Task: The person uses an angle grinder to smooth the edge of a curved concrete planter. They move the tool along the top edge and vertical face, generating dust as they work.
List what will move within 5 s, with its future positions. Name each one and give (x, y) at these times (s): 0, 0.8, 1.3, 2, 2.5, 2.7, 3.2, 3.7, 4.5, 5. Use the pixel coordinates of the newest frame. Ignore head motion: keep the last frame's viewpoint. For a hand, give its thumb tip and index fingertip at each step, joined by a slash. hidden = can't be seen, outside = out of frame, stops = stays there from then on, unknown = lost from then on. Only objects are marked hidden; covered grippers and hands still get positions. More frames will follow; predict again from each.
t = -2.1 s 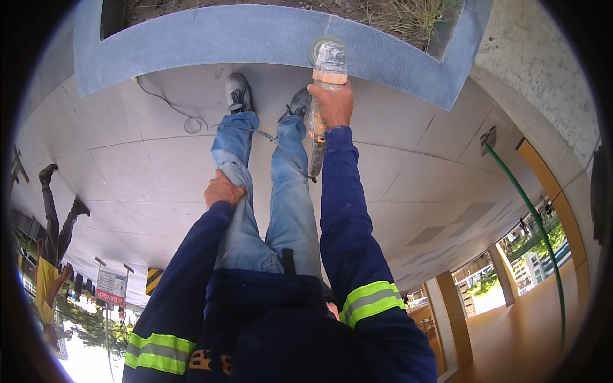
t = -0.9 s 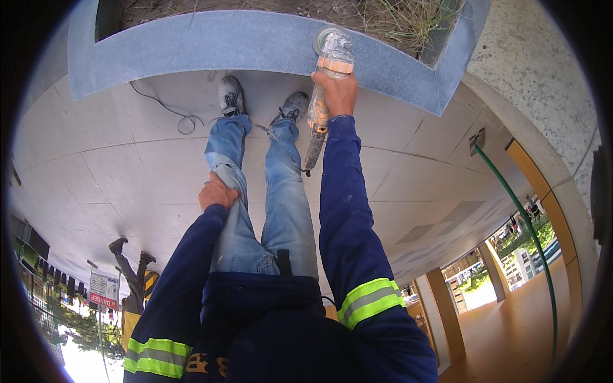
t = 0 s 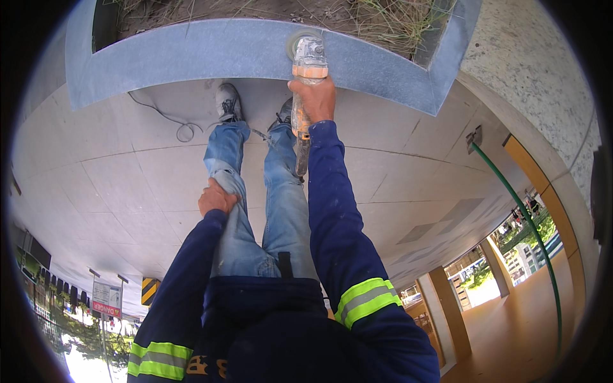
left hand: (236, 197)/(213, 186) (236, 197)/(211, 185) (265, 160)/(242, 133) (280, 146)/(270, 139) (268, 148)/(261, 140) (269, 139)/(263, 132) (271, 147)/(266, 139) (275, 144)/(268, 138) (274, 148)/(269, 142) (274, 149)/(269, 143)
right hand: (291, 84)/(306, 74) (297, 85)/(309, 78) (279, 77)/(295, 72) (293, 75)/(304, 74) (295, 76)/(308, 76) (286, 64)/(302, 67) (298, 73)/(309, 74) (296, 72)/(309, 73) (289, 77)/(304, 78) (287, 75)/(305, 78)

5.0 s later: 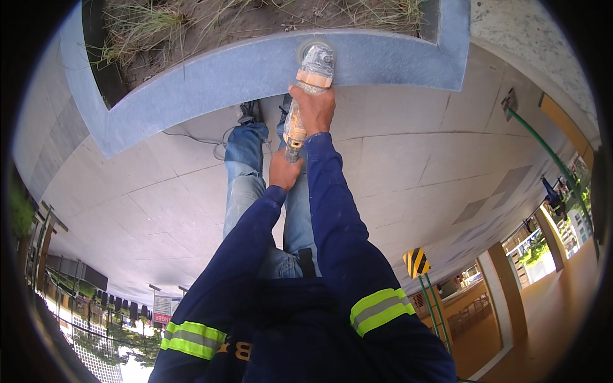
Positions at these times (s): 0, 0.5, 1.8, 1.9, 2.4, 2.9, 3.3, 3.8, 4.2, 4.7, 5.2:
dusty orange angle grinder: (311, 85) (307, 85) (304, 103) (310, 108) (306, 113) (299, 111) (312, 107) (312, 116) (295, 125) (281, 114) (312, 96)
left hand: (301, 157)/(296, 152) (300, 156)/(296, 152) (294, 169)/(291, 161) (294, 171)/(291, 163) (292, 174)/(290, 166) (288, 174)/(287, 165) (290, 170)/(289, 162) (288, 176)/(287, 167) (280, 182)/(280, 175) (285, 176)/(282, 171) (297, 164)/(296, 156)
right hand: (292, 87)/(313, 83) (290, 89)/(307, 83) (286, 105)/(309, 104) (292, 108)/(314, 108) (288, 111)/(310, 111) (284, 112)/(305, 112) (296, 108)/(316, 110) (297, 116)/(316, 120) (282, 123)/(303, 125) (265, 119)/(289, 116) (292, 98)/(314, 96)

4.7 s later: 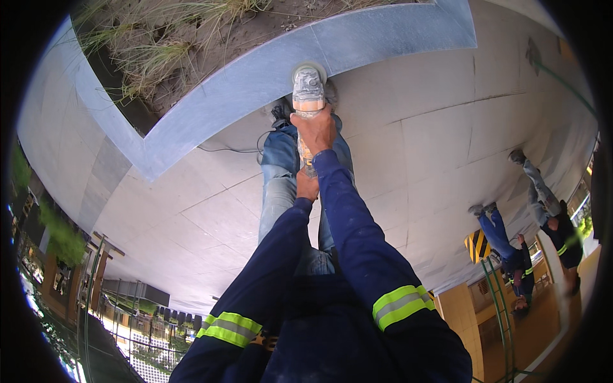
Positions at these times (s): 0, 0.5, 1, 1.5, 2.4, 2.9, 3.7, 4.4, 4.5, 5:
dusty orange angle grinder: (308, 109) (334, 85) (296, 97) (326, 74) (324, 70) (345, 93) (335, 75) (328, 74) (331, 77) (318, 73)
left hand: (326, 169)/(323, 165) (336, 155)/(334, 148) (325, 158)/(321, 151) (334, 146)/(331, 138) (305, 199)/(276, 177) (306, 196)/(278, 187) stops
right hand: (292, 116)/(317, 109) (313, 91)/(335, 85) (279, 106)/(305, 94) (303, 82)/(322, 72) (308, 82)/(327, 68) (330, 105)/(345, 88) (323, 91)/(340, 73) (318, 89)/(333, 70) (319, 92)/(335, 73) (310, 89)/(325, 69)

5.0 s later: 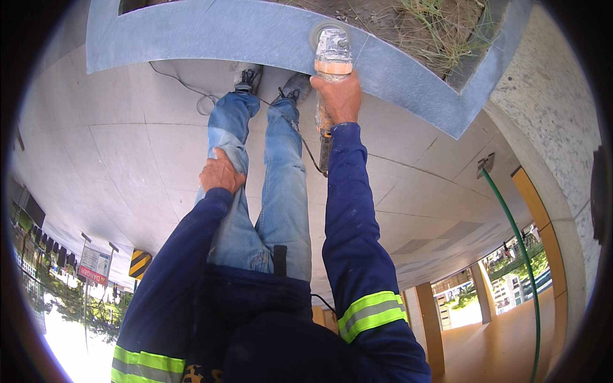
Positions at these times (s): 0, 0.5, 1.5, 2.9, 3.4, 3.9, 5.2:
dusty orange angle grinder: (333, 73) (351, 65) (326, 107) (361, 95) (358, 95) (335, 80) (364, 86)
left hand: (236, 173)/(214, 150) (236, 173)/(214, 149) (232, 170)/(211, 146) (232, 170)/(211, 146) (232, 171)/(211, 146) (235, 175)/(209, 147) (246, 178)/(223, 139)
right hand: (317, 80)/(340, 73) (332, 71)/(353, 66) (311, 113)/(333, 108) (341, 95)/(360, 92) (340, 95)/(359, 91) (320, 90)/(344, 86) (350, 90)/(369, 88)

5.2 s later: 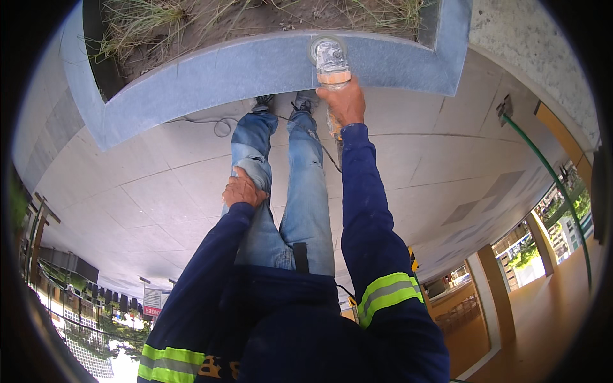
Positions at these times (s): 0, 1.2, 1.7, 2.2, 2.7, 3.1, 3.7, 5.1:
dusty orange angle grinder: (334, 80) (343, 73) (346, 82) (341, 77) (340, 70) (331, 89) (340, 94) (314, 87)
left hand: (264, 194)/(234, 167) (273, 194)/(242, 169) (273, 193)/(244, 170) (273, 193)/(243, 169) (273, 194)/(243, 170) (274, 193)/(244, 170) (288, 198)/(256, 177) (271, 190)/(247, 175)
right hand: (322, 90)/(342, 79) (327, 82)/(348, 72) (329, 91)/(348, 80) (324, 87)/(344, 77) (324, 81)/(344, 70) (318, 101)/(338, 87) (328, 104)/(346, 90) (306, 104)/(328, 91)

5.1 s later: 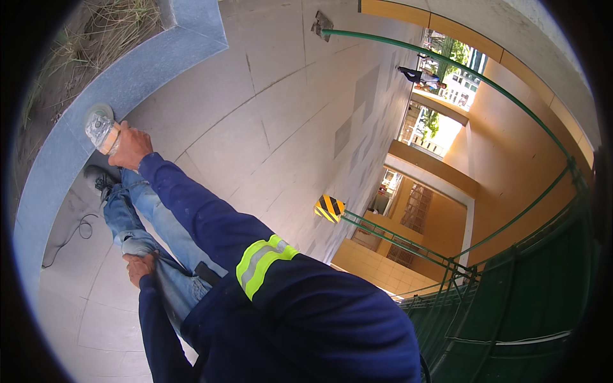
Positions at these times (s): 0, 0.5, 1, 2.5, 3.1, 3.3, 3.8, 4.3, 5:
dusty orange angle grinder: (111, 141) (128, 146) (134, 153) (130, 151) (152, 129) (144, 138) (183, 100) (150, 121) (151, 108)
left hand: (154, 254)/(128, 258) (161, 254)/(128, 260) (159, 255)/(126, 260) (149, 264)/(119, 265) (161, 253)/(128, 258) (165, 248)/(128, 254) (177, 237)/(147, 252) (191, 225)/(160, 239) (194, 226)/(165, 240)
right hand: (114, 161)/(124, 133) (124, 167)/(135, 140) (129, 170)/(139, 146) (127, 169)/(141, 146) (150, 143)/(164, 125) (143, 154)/(155, 133) (172, 115)/(186, 98) (149, 139)/(157, 115) (146, 129)/(151, 104)

